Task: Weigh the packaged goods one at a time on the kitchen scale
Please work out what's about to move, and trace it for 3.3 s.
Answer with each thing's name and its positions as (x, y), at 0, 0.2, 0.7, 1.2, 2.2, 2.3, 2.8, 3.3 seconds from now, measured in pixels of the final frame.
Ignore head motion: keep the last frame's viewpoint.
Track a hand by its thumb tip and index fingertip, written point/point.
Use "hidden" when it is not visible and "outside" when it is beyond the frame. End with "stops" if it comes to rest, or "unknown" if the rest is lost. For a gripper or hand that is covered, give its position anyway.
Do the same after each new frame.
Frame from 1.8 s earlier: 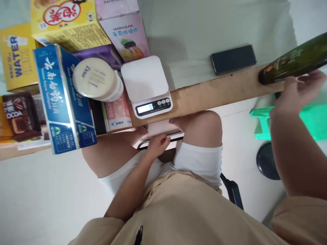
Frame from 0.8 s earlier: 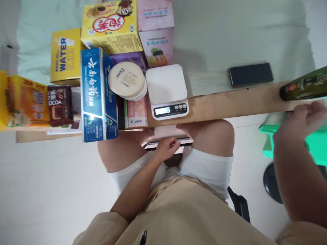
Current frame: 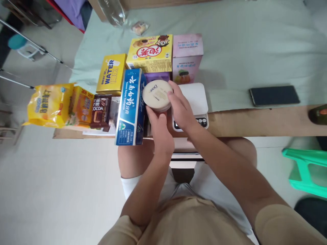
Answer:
white Dove bottle: (158, 97) (166, 96) (192, 95) stops
left hand: (158, 111)/(148, 96) (167, 111)/(155, 95) (188, 102)/(183, 90) (181, 149)/(172, 159) (189, 151)/(180, 159) (190, 152)/(181, 160) (189, 151)/(181, 159) (189, 150)/(180, 158)
right hand: (166, 91)/(163, 81) (180, 94)/(175, 81) (211, 95)/(203, 83) (245, 118)/(234, 124) (248, 118)/(235, 130) (245, 119)/(234, 131) stops

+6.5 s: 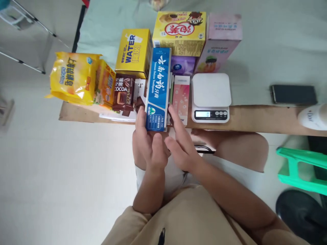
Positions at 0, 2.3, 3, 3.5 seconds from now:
blue toothpaste box: (159, 89) (224, 93) (224, 93) (226, 91)
left hand: (158, 134)/(142, 109) (209, 140)/(193, 149) (205, 131)/(207, 134) (232, 132)/(221, 105)
right hand: (165, 140)/(169, 106) (246, 134)/(240, 144) (247, 135)/(234, 134) (229, 131)/(226, 110)

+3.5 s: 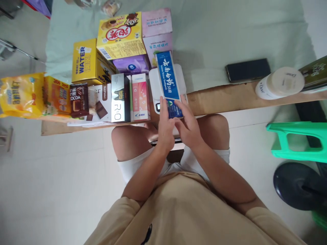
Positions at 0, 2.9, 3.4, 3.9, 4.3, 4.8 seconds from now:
blue toothpaste box: (169, 83) (234, 72) stops
silver and black R&O box: (120, 98) (120, 98) (120, 98) (121, 100) (122, 100) (148, 85)
left hand: (172, 120)/(167, 97) (128, 130)/(129, 105) (123, 135)/(108, 119) (126, 126)/(113, 112) (125, 124)/(122, 111) (153, 126)/(147, 97)
right hand: (173, 119)/(173, 100) (173, 127)/(170, 114) (122, 139)/(119, 121) (126, 133)/(125, 116) (125, 134)/(128, 110) (155, 129)/(159, 99)

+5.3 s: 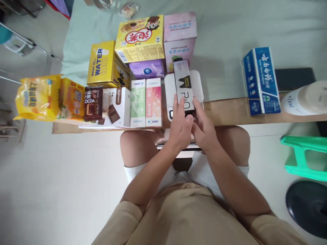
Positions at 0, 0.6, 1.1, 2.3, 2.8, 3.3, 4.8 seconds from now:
silver and black R&O box: (183, 85) (183, 87) (183, 87) (276, 72) (277, 77) (277, 81) (277, 81)
left hand: (189, 117)/(186, 98) (181, 140)/(171, 151) (183, 138)/(176, 148) (314, 136)/(317, 94) unknown
right hand: (188, 119)/(190, 98) (201, 125)/(195, 127) (198, 126)/(193, 128) unknown

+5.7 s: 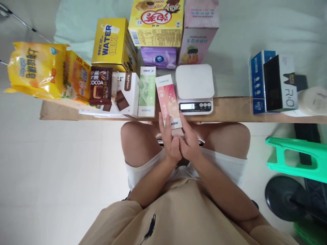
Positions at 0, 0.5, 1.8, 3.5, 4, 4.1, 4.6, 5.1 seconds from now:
pink toothpaste box: (169, 101) (194, 89) (201, 75) (325, 69) (311, 71) (315, 68) (311, 74) (311, 74)
left hand: (175, 135)/(168, 114) (199, 133)/(195, 106) (185, 108)/(170, 126) outside/(320, 99) outside/(310, 94) outside/(313, 94) (168, 126)/(170, 115) (146, 131)/(139, 119)
right hand: (175, 133)/(178, 110) (200, 127)/(203, 102) (245, 105)/(243, 124) unknown

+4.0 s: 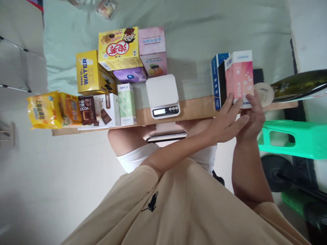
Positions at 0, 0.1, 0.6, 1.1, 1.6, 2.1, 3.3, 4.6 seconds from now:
light green toothpaste box: (126, 104) (126, 104) (126, 104) (126, 104) (129, 107) (131, 111) (163, 93) (163, 93)
left hand: (251, 116)/(244, 96) (249, 118)/(244, 97) (138, 136)/(143, 126) (128, 139)/(124, 128) (132, 133)/(128, 121) (137, 141)/(138, 125) (139, 116)/(134, 126) (141, 116)/(138, 125)
right hand: (254, 107)/(244, 97) (257, 109)/(248, 98) (156, 135)/(151, 125) (134, 134)/(129, 123) (135, 133)/(138, 113) (138, 140)/(140, 119) unknown

